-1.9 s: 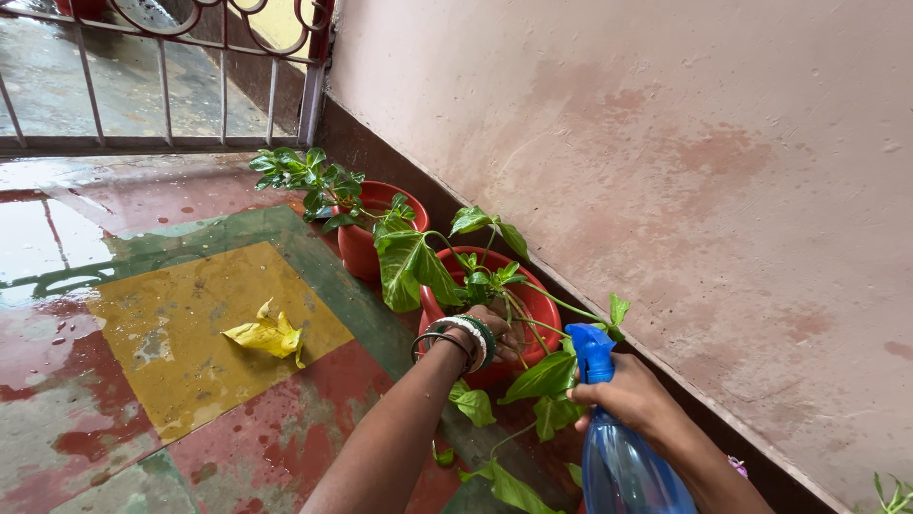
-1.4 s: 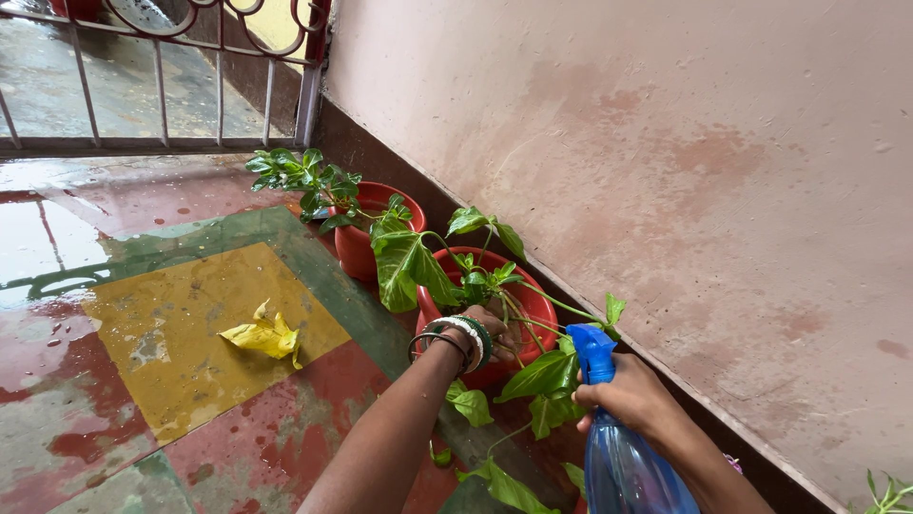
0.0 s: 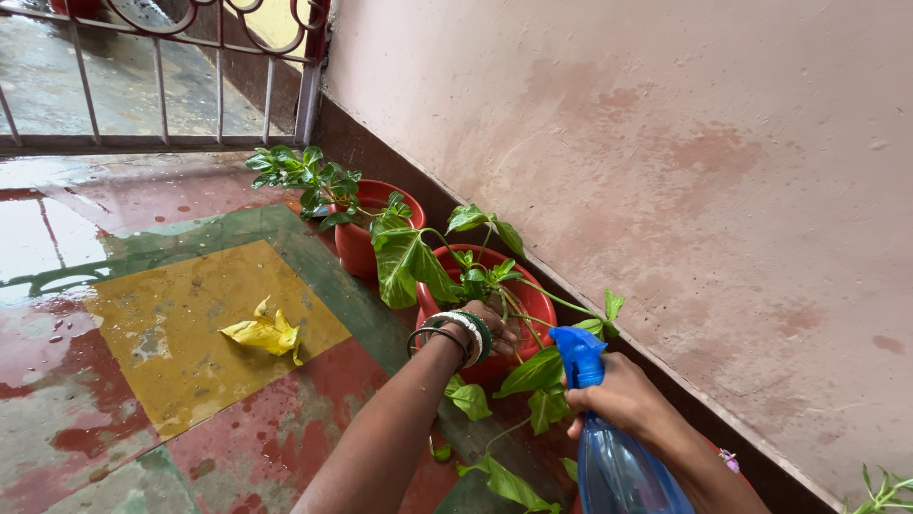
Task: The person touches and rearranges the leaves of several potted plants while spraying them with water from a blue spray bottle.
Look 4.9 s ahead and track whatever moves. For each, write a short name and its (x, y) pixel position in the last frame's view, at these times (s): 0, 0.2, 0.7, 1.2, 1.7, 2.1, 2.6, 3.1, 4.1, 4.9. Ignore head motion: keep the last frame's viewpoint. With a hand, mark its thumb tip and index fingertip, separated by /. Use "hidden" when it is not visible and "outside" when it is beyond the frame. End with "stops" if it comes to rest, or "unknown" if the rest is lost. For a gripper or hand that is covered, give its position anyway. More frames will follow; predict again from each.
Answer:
blue spray bottle: (611, 443) (609, 441) (609, 441) (609, 445) (605, 447) (607, 454) (599, 455) (599, 457) (599, 464) (612, 462)
plant branch with broad green leaves: (468, 395) (468, 395) (468, 395) (476, 392) (479, 388) (477, 384) (461, 360) (459, 358) (469, 354) (494, 344)
left hand: (502, 329)/(509, 328) (503, 328)/(508, 327) (506, 323)/(509, 324) (509, 304)/(513, 315) (511, 305)/(513, 319) (515, 296)/(513, 317) (519, 275)/(516, 311) (515, 276)/(508, 309) (519, 287)/(513, 300) (510, 310)/(531, 275)
right hand: (567, 398)/(567, 388) (567, 398)/(565, 383) (569, 399)/(570, 387) (568, 412)/(567, 397) (561, 412)/(562, 398) (560, 417)/(559, 402) (550, 415)/(556, 401) (554, 413)/(558, 401) (551, 418)/(558, 408) (568, 421)/(572, 409)

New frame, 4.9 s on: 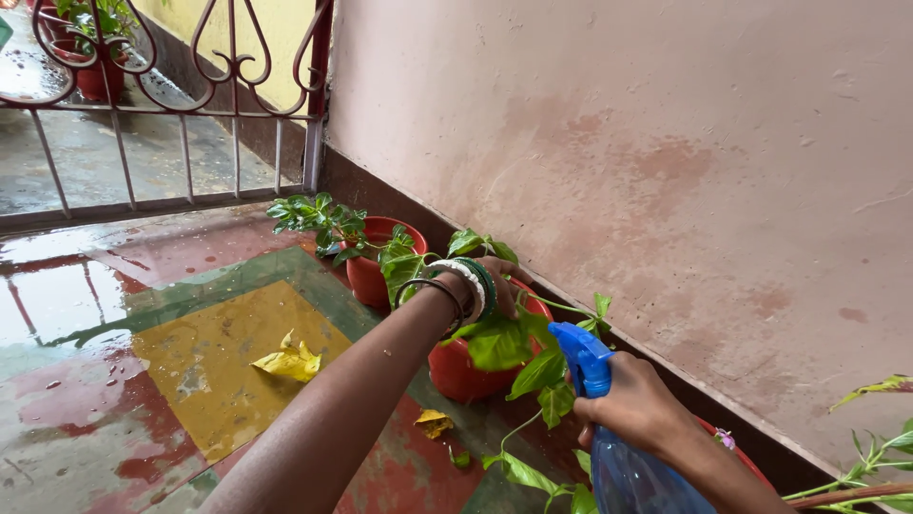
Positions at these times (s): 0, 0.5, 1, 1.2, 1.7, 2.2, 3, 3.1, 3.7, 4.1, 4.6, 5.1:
blue spray bottle: (619, 438) (634, 430) (665, 448) (677, 477) (723, 497) (731, 500) (734, 497) (738, 498) (729, 507) (726, 510) (731, 508) (745, 506)
plant branch with broad green leaves: (501, 338) (545, 317) (572, 307) (587, 315) (597, 329) (602, 333) (606, 317) (605, 319) stops
left hand: (515, 317)/(530, 284) (532, 288)/(539, 270) (547, 276)/(550, 265) (560, 281)/(566, 272) (578, 294)/(592, 288) (588, 286)/(603, 288) (576, 244)/(600, 266) (575, 245)/(600, 268) (571, 246)/(601, 272) (568, 245)/(596, 271) (570, 244)/(597, 272) (573, 248)/(603, 277)
right hand: (575, 406)/(578, 395) (575, 377)/(594, 367) (610, 390)/(621, 389) (618, 409)/(629, 385) (663, 397)/(666, 404) (655, 406)/(665, 442) (654, 402)/(672, 444) (657, 396)/(670, 433) (643, 396)/(647, 418) (641, 401)/(655, 442) (645, 399)/(657, 431) (667, 387)/(680, 433)

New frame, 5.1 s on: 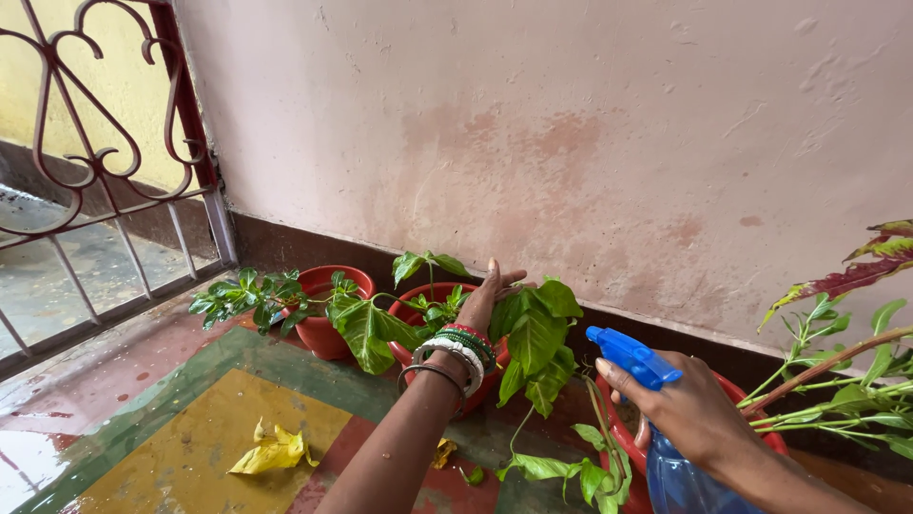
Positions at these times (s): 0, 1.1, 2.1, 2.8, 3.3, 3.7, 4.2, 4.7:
blue spray bottle: (678, 443) (681, 444) (678, 450) (683, 458) (694, 453) (695, 449) stops
left hand: (491, 261)/(527, 274) (493, 260)/(528, 273) (510, 305)/(527, 271) stops
right hand: (593, 367)/(618, 399) (596, 369)/(620, 397) (592, 379)/(612, 400) (590, 383)/(618, 415) (603, 370)/(638, 404) (603, 363)/(637, 398) (605, 354)/(646, 402) (608, 357)/(650, 403)

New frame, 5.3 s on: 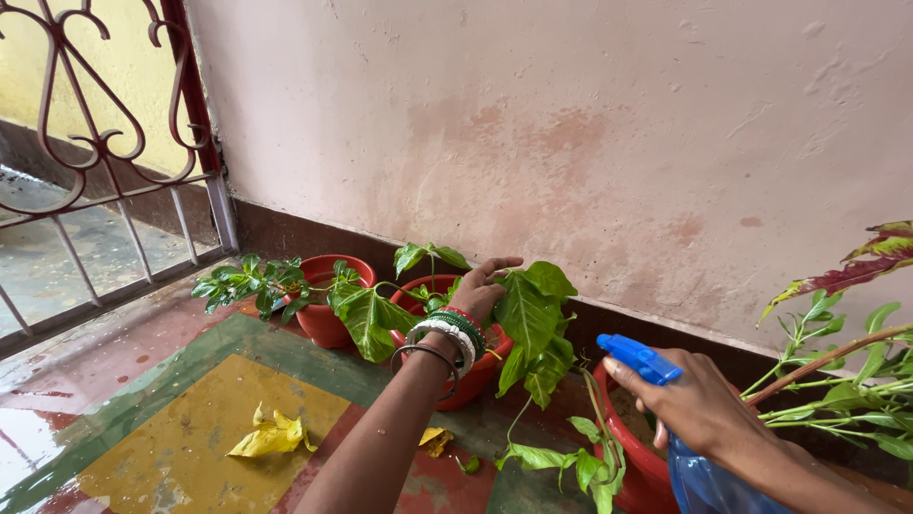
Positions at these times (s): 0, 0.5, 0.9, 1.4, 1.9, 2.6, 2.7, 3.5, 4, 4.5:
plant branch with broad green leaves: (532, 303) (531, 304) (527, 307) (519, 319) stops
left hand: (500, 295)/(520, 261) (502, 296)/(522, 264) (504, 291)/(520, 262) (514, 282)/(507, 272) (509, 295)/(502, 277) (509, 293)/(503, 282) stops
right hand: (602, 364)/(633, 398) (587, 375)/(614, 404) (591, 380)/(600, 387) (595, 370)/(619, 398) (598, 359)/(638, 399) (597, 354)/(638, 396) (598, 355)/(642, 395) (596, 364)/(628, 391) (588, 370)/(627, 400) (590, 364)/(618, 388)

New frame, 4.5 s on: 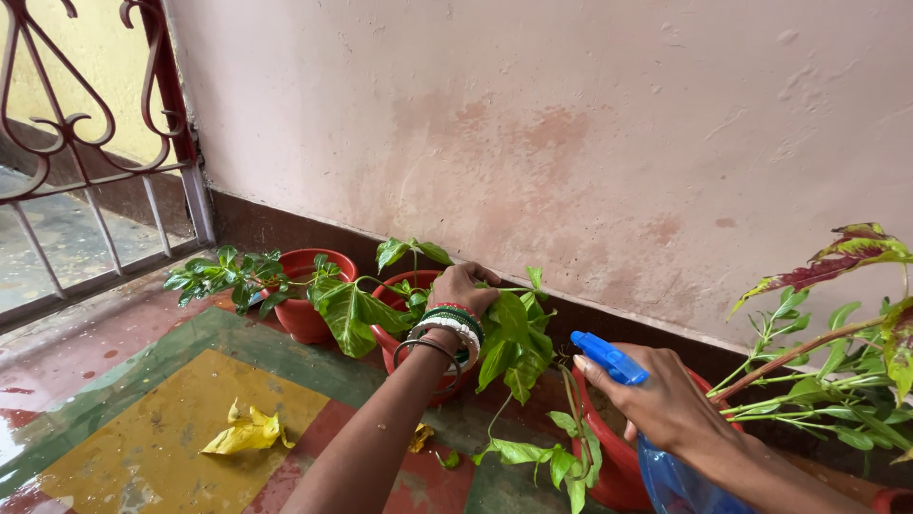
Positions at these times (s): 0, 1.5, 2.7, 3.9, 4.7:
blue spray bottle: (662, 445) (668, 448) (660, 429) (685, 433) (674, 440)
plant branch with broad green leaves: (506, 318) (510, 332) (512, 271) (519, 294) (519, 290)
left hand: (494, 295)/(493, 283) (492, 292)/(514, 282) (491, 290)/(482, 295) (492, 309)/(481, 315) (491, 305)/(481, 311)
right hand: (574, 361)/(600, 384) (577, 361)/(609, 395) (578, 352)/(609, 390) (599, 342)/(619, 369) (588, 356)/(620, 392)

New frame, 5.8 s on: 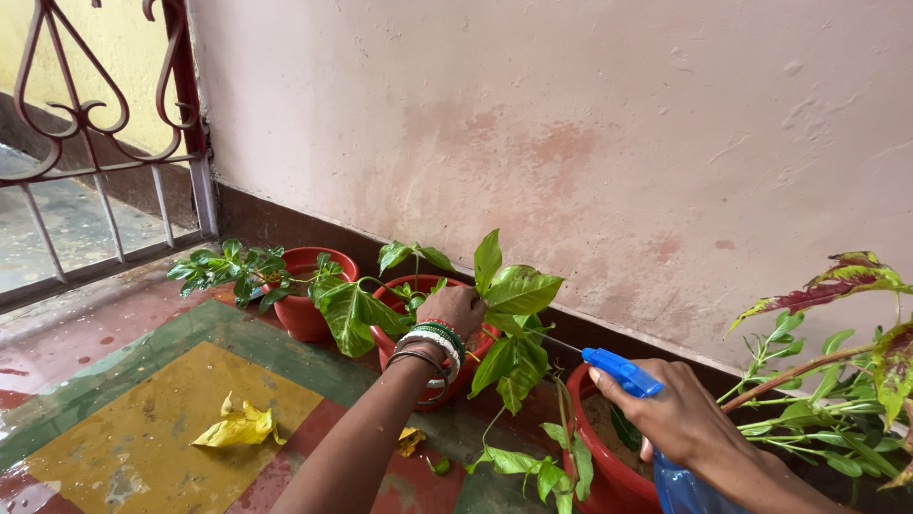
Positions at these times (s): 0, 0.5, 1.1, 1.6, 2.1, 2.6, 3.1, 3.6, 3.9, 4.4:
blue spray bottle: (676, 453) (687, 439) (666, 432) (660, 423) (662, 425) (663, 421) (664, 426) (661, 432) (664, 441) (675, 450)
plant branch with broad green leaves: (511, 286) (511, 287) (517, 290) (520, 296) (520, 297) (523, 300) (521, 299) (518, 296) (517, 293) (508, 283)
right hand: (589, 371)/(631, 413) (617, 348)/(642, 380) (596, 348)/(606, 361) (590, 352)/(614, 380) (591, 347)/(603, 363) (601, 338)/(625, 382) (600, 350)/(611, 374) (587, 357)/(604, 382) (590, 365)/(619, 405) (598, 373)/(634, 414)

